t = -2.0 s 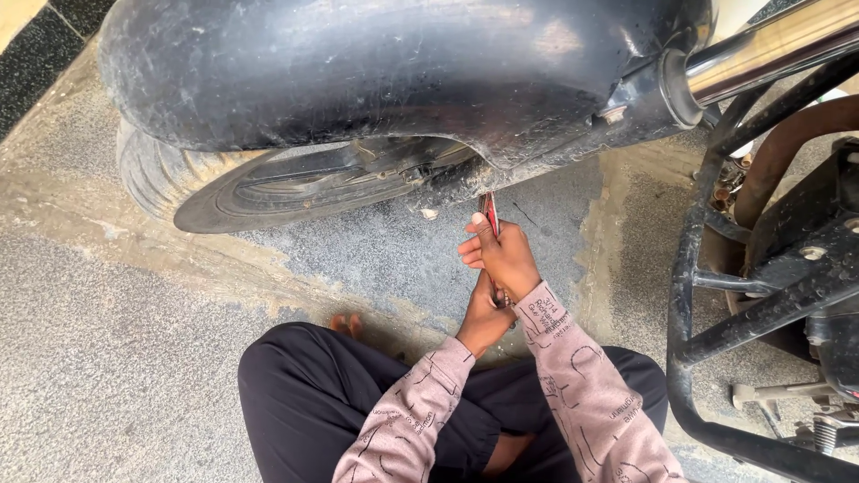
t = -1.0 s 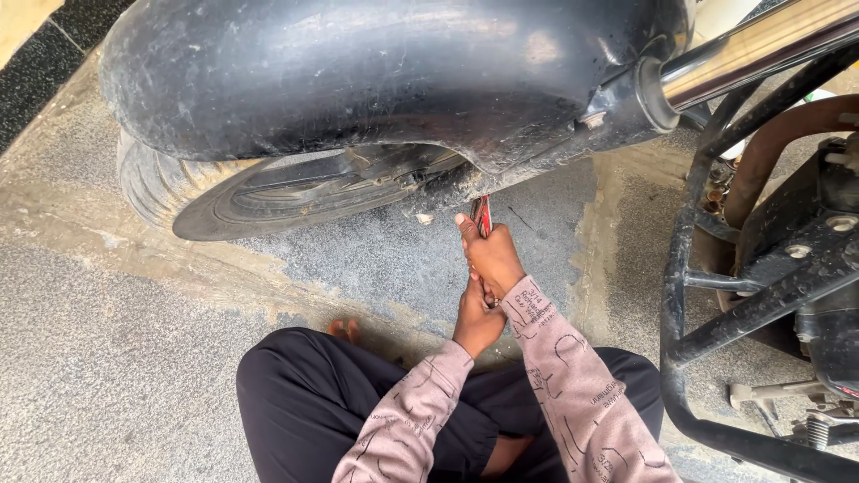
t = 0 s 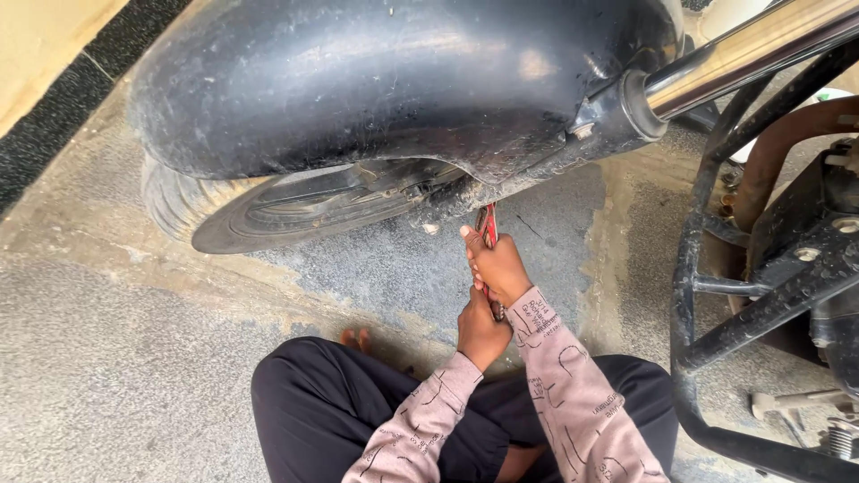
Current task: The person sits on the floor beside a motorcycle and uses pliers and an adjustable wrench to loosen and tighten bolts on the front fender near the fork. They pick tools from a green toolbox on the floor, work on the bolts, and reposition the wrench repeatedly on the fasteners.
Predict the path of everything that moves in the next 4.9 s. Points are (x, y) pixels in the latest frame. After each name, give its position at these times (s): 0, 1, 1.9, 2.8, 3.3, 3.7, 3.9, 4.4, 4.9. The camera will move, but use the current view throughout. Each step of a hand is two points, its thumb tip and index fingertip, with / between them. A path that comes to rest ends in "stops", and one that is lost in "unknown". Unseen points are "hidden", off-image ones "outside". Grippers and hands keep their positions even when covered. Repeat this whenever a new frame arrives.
red-handled adjustable pliers: (490, 235) (523, 289) (491, 230) (489, 229) (492, 232) (501, 228) (505, 226) stops
left hand: (502, 314)/(491, 300) (509, 353)/(501, 340) (492, 299)/(467, 297) (498, 295)/(473, 289) (505, 303)/(481, 297) (515, 303)/(490, 292) (521, 302)/(497, 289) (527, 298)/(507, 279) (527, 310)/(515, 280)
right hand: (461, 231)/(472, 258) (502, 287)/(498, 305) (505, 273)/(500, 250) (498, 268)/(495, 245) (502, 273)/(498, 250) (515, 267)/(512, 245) (522, 263)/(519, 242) stops

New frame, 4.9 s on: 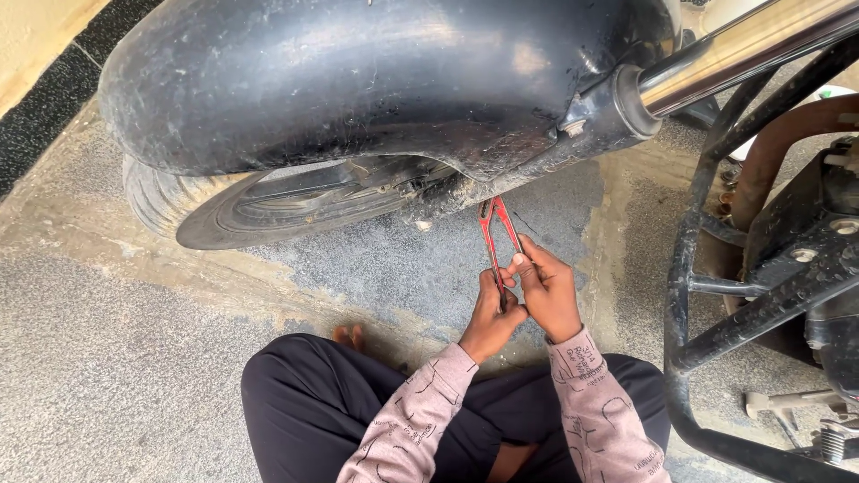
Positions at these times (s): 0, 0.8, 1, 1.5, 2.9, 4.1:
left hand: (523, 306)/(510, 276) (530, 315)/(516, 255) (533, 324)/(513, 256) (540, 310)/(519, 256) (547, 291)/(532, 250) (504, 284)/(503, 273)
right hand: (516, 259)/(516, 235) (528, 252)/(526, 229) (531, 246)/(530, 225) (524, 246)/(509, 240) (501, 244)/(530, 241) (508, 254)/(507, 241)

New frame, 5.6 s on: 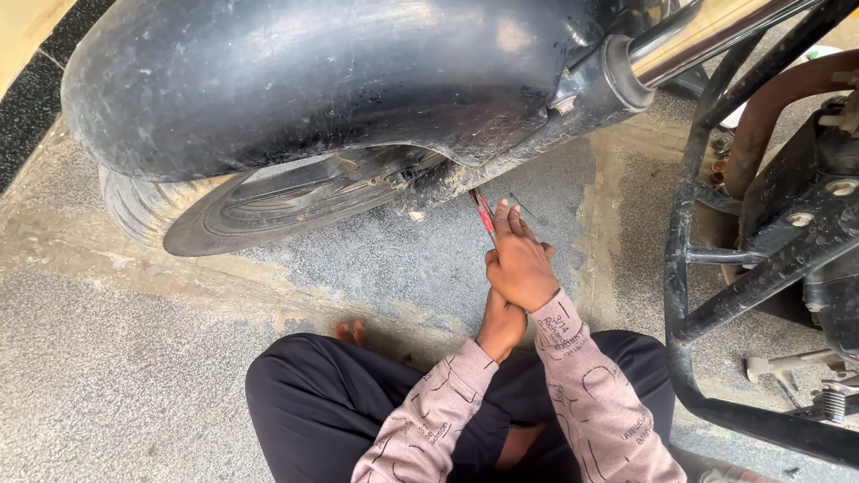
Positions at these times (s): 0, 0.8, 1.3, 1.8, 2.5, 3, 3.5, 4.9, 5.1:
red-handled adjustable pliers: (487, 221) (491, 218) (491, 218) (496, 221) (518, 282) (516, 283) (530, 295) (566, 416) (563, 424)
left hand: (522, 292)/(523, 262) (528, 278)/(520, 251) (530, 280)/(521, 254) (529, 278)/(525, 257) (510, 332)/(518, 339) (513, 352)/(498, 329) (527, 385)/(514, 342) (519, 445)/(518, 423) (514, 444)/(513, 433)
right hand: (497, 255)/(508, 202) (501, 259)/(514, 202) (502, 259)/(514, 203) (502, 263)/(515, 210) (527, 307)/(515, 305) (496, 303)/(495, 300) (507, 332)/(499, 307) (563, 451)/(548, 439) (560, 461)/(546, 449)

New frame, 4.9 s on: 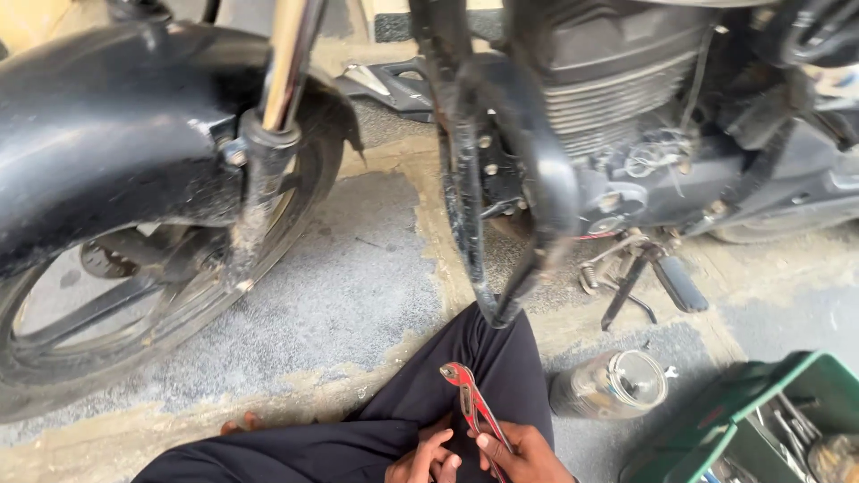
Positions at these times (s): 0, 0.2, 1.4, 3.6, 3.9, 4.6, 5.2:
red-handled adjustable pliers: (475, 407) (478, 416) outside (445, 368) (397, 291) (352, 285) (356, 278)
right hand: (479, 439)/(470, 436) (483, 450)/(474, 446) outside unknown

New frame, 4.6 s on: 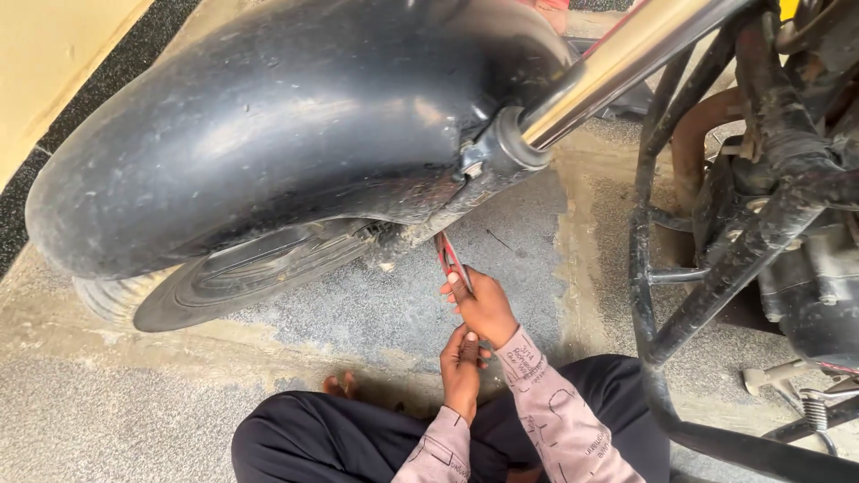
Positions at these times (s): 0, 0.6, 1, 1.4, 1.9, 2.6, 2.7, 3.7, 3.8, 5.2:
red-handled adjustable pliers: (452, 266) (460, 260) (461, 260) (459, 262) (470, 253) (471, 247) (479, 269) (462, 255) (463, 253) (472, 244)
left hand: (472, 333)/(479, 323) (475, 337)/(478, 320) (476, 338)/(478, 319) (484, 338)/(485, 320) (489, 338)/(492, 327) (486, 343)/(489, 334) (483, 344)/(486, 335) (484, 334)/(486, 332) (487, 334)/(487, 331) (501, 340)/(497, 327)
right hand: (450, 275)/(446, 273) (458, 271)/(443, 274) (457, 268)/(442, 275) (456, 270)/(447, 275) (461, 261)/(462, 269) (469, 262)/(477, 271) (475, 281)/(479, 299) (465, 262)/(448, 261) (464, 261)/(450, 261) (466, 253)/(467, 248)

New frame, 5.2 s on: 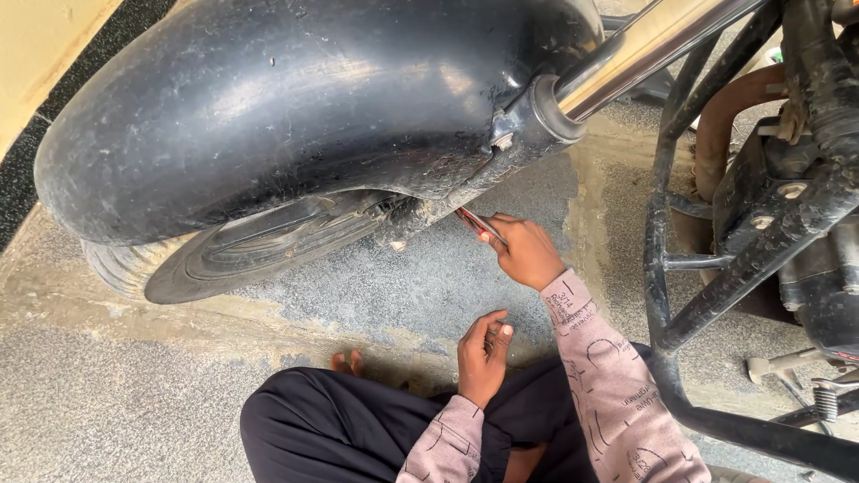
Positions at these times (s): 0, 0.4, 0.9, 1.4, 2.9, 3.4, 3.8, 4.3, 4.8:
red-handled adjustable pliers: (485, 228) (481, 228) (481, 220) (482, 225) (480, 218) (478, 223) (467, 254) (476, 260) (468, 285)
left hand: (510, 326)/(506, 313) (510, 326)/(504, 314) (510, 326)/(505, 313) (510, 324)/(506, 313) (511, 325)/(506, 314) (511, 325)/(506, 314) (507, 325)/(502, 320) (485, 321)/(482, 322) (481, 333)/(480, 324)
right hand: (479, 237)/(479, 232) (484, 236)/(476, 218) (496, 230)/(480, 206) (494, 238)/(478, 216) (476, 241)/(481, 213) (466, 229)/(483, 233) (464, 265)/(476, 276) (475, 272)/(458, 269) (463, 306)/(453, 293)

